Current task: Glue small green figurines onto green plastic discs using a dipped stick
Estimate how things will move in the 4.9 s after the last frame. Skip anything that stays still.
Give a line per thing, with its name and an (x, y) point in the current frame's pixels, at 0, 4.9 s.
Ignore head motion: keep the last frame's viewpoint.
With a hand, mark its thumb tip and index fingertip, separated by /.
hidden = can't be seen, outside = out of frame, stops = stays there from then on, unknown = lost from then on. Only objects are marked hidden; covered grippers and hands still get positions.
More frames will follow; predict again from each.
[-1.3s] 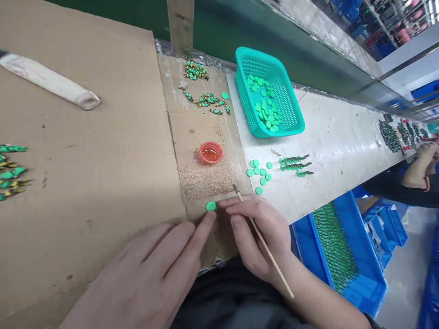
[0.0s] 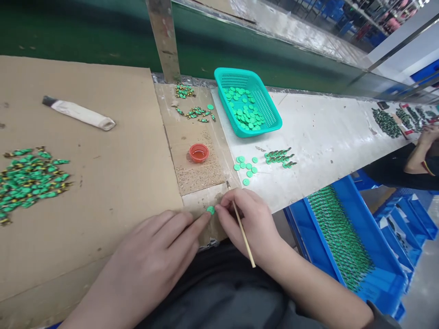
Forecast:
wooden glue stick: (241, 225) (248, 212)
right hand: (222, 206)/(224, 213) (220, 204)/(215, 209)

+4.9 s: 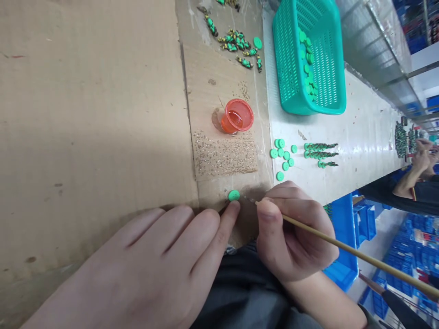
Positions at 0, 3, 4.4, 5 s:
wooden glue stick: (343, 247) (401, 251) (371, 220) (323, 192)
green plastic disc: hidden (231, 193) (252, 209) (251, 206)
right hand: (260, 204)/(262, 217) (285, 192)/(273, 186) (349, 213)/(407, 206) (317, 210)/(303, 213)

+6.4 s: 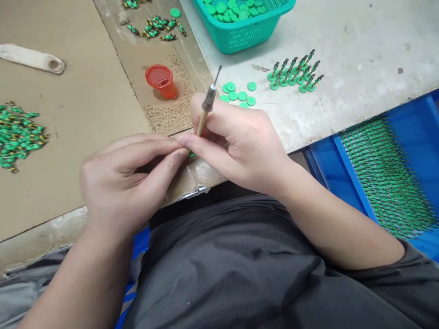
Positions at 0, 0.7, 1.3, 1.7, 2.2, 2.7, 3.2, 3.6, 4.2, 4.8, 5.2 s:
wooden glue stick: (207, 105) (184, 139) (222, 104) (211, 109) (207, 112) (213, 105) (189, 113) (242, 132) (242, 141) (347, 170) (350, 164)
green plastic disc: (192, 155) (193, 155) (194, 155) (194, 157) (193, 157) (191, 155) (167, 163) (129, 176) (124, 211) hidden hidden
small green figurine: hidden hidden (190, 152) (191, 154) hidden hidden hidden (118, 158) (108, 185) hidden hidden
left hand: (185, 149)/(189, 151) (178, 150)/(187, 151) (186, 155)/(197, 150) (185, 155)/(194, 153) (183, 155)/(194, 154) (183, 155)/(191, 153) (183, 153)/(191, 153) (94, 143)/(136, 148) unknown
right hand: (177, 132)/(175, 131) (174, 145)/(161, 147) (188, 132)/(206, 150) (179, 134)/(184, 146) (173, 137)/(188, 152) (176, 132)/(191, 151) (168, 137)/(179, 149) (210, 136)/(223, 164) (211, 143)/(218, 169) (339, 166)/(312, 190) (345, 156)/(324, 179)

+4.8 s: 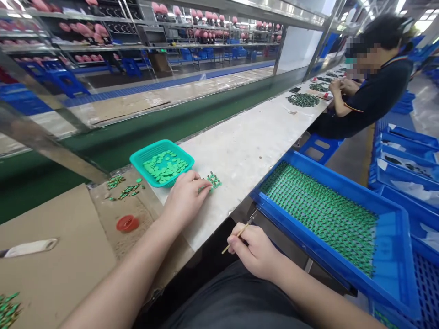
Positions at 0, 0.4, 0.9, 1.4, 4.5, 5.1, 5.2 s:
wooden glue stick: (239, 233) (244, 226) (236, 226) (203, 239) (120, 209) (131, 278) (131, 279)
green plastic disc: hidden hidden hidden hidden (150, 270) (163, 261) (163, 262)
left hand: (208, 185)/(212, 187) (209, 183)/(212, 183) (179, 221)/(180, 222) (151, 257)/(155, 264) (141, 298)/(145, 277) (149, 312)/(156, 284) (149, 313)/(157, 284)
right hand: (227, 236)/(231, 255) (234, 226)/(238, 241) (227, 228)/(227, 243) (198, 255)/(187, 249) (96, 229)/(117, 234) (126, 275)/(120, 278) (128, 276)/(119, 279)

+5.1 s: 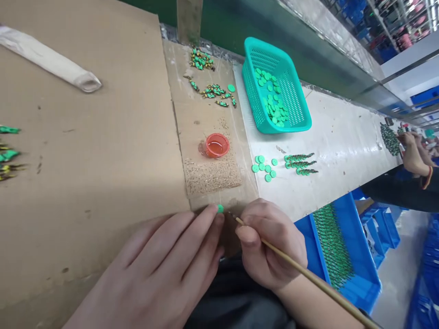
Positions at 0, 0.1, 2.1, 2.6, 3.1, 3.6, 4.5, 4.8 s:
wooden glue stick: (305, 272) (296, 269) (291, 233) (292, 238) (314, 206) (267, 117) (307, 221) (309, 229)
right hand: (242, 232)/(235, 232) (240, 233)/(232, 230) (229, 209)/(224, 228) (225, 212)/(221, 228) (251, 194)/(245, 208) (220, 124)/(228, 150) (240, 216)/(241, 232) (230, 218)/(237, 236)

